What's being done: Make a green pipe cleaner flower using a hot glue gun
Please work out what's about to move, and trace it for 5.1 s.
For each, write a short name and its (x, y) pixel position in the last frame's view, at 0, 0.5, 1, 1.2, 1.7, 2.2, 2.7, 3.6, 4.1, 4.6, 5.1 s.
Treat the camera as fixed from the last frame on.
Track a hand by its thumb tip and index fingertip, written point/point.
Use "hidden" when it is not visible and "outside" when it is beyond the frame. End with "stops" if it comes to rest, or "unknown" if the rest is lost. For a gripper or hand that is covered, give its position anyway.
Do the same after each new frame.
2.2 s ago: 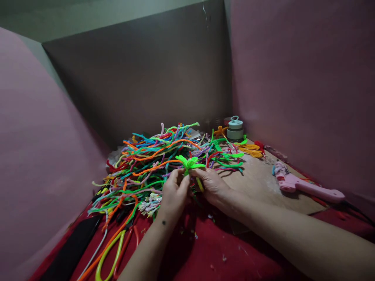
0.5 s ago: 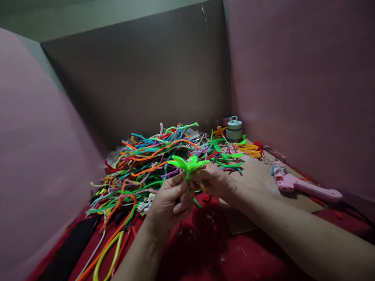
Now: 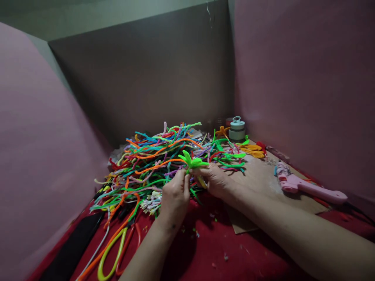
green pipe cleaner flower: (191, 162) (192, 161) (193, 161) (191, 160) (193, 160) (185, 173) (187, 165) (189, 166) (192, 160) stops
left hand: (190, 177)/(193, 179) (190, 172)/(193, 178) (192, 176)/(194, 177) (190, 172)/(191, 181) (190, 171)/(193, 178) (175, 165)/(176, 173) (161, 161)/(168, 171) (195, 177)/(201, 190) (200, 193)/(200, 209) (193, 179)/(195, 169) (194, 175)/(195, 183)
right hand: (191, 172)/(191, 169) (192, 172)/(190, 174) (191, 170)/(190, 168) (189, 173)/(189, 170) (192, 169)/(193, 176) (184, 180)/(180, 181) (188, 174)/(192, 177) (192, 173)/(196, 181) (192, 168)/(197, 174) (193, 165)/(193, 166) (192, 169)/(192, 170)

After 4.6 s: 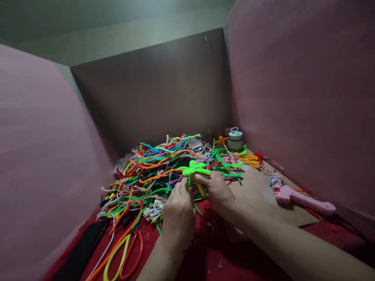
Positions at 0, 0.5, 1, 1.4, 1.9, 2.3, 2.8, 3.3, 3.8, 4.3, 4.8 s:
green pipe cleaner flower: (193, 170) (192, 170) (193, 169) (191, 168) (191, 173) (183, 182) (183, 185) (184, 185) (184, 186) (193, 172) (193, 172)
left hand: (192, 189)/(194, 180) (192, 186)/(193, 193) (192, 184)/(194, 189) (190, 182)/(193, 184) (188, 186)/(190, 188) (170, 179)/(172, 198) (163, 180)/(166, 190) (185, 194)/(185, 194) (176, 188)/(178, 191) (191, 193)/(186, 181) (190, 192)/(193, 193)
right hand: (191, 177)/(191, 177) (190, 180)/(190, 181) (192, 178)/(190, 179) (187, 182)/(186, 179) (187, 181)/(185, 185) (185, 190)/(185, 194) (186, 189)/(182, 193) (187, 191)/(184, 195) (186, 193)/(185, 196) (190, 176)/(190, 181) (189, 178)/(190, 179)

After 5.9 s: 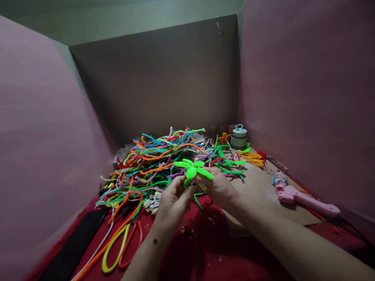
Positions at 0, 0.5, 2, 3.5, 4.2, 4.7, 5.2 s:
left hand: (193, 185)/(194, 187) (186, 185)/(189, 186) (193, 182)/(193, 187) (193, 187)/(190, 182) (188, 186)/(190, 189) (189, 188)/(192, 186) (188, 182)/(187, 190)
right hand: (193, 177)/(194, 182) (190, 181)/(192, 183) (192, 176)/(189, 177) (190, 180)/(190, 175) (190, 184)/(187, 182) (189, 182)/(186, 179) unknown

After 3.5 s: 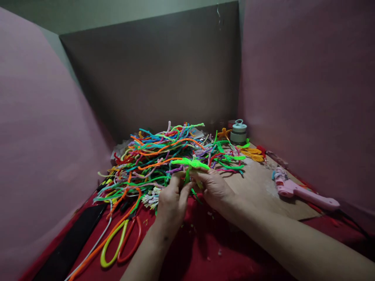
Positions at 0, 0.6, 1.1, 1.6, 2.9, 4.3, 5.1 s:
green pipe cleaner flower: (192, 164) (190, 166) (192, 166) (188, 165) (195, 161) (191, 166) (189, 172)
left hand: (192, 182)/(189, 177) (187, 180)/(189, 184) (187, 183)/(191, 181) (187, 177)/(186, 185) (194, 172)/(197, 177) (187, 176)/(191, 177) (161, 167)/(170, 185)
right hand: (189, 174)/(189, 170) (189, 179)/(186, 177) (188, 177)/(185, 174) unknown

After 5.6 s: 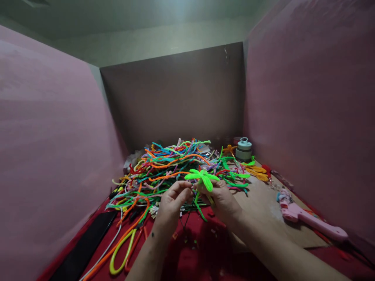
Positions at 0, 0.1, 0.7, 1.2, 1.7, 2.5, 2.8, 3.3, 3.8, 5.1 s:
left hand: (192, 189)/(191, 187) (201, 195)/(197, 188) (194, 197)/(200, 200) (198, 190)/(199, 196) (198, 191)/(201, 195) (194, 191)/(195, 198) (197, 193)/(199, 200) (195, 192)/(195, 200) (195, 195)/(198, 201) (195, 196)/(199, 193)
right hand: (197, 188)/(198, 188) (198, 186)/(199, 185) (194, 195)/(195, 185) (198, 188)/(196, 184) (198, 187)/(198, 186) (196, 189)/(192, 187) (197, 190)/(195, 187) (195, 191)/(193, 188) (195, 194)/(198, 193) (195, 190)/(196, 187)

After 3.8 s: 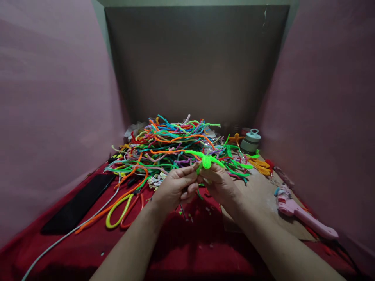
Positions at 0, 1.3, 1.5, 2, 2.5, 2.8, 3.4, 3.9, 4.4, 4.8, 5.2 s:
left hand: (199, 173)/(201, 180) (198, 174)/(201, 172) (194, 172)/(198, 173) (197, 172)/(199, 174) (197, 174)/(200, 176) (198, 173)/(200, 177) (199, 174)/(198, 184) (197, 178)/(200, 178) (195, 175)/(200, 172) (197, 172)/(198, 176) (199, 173)/(201, 180)

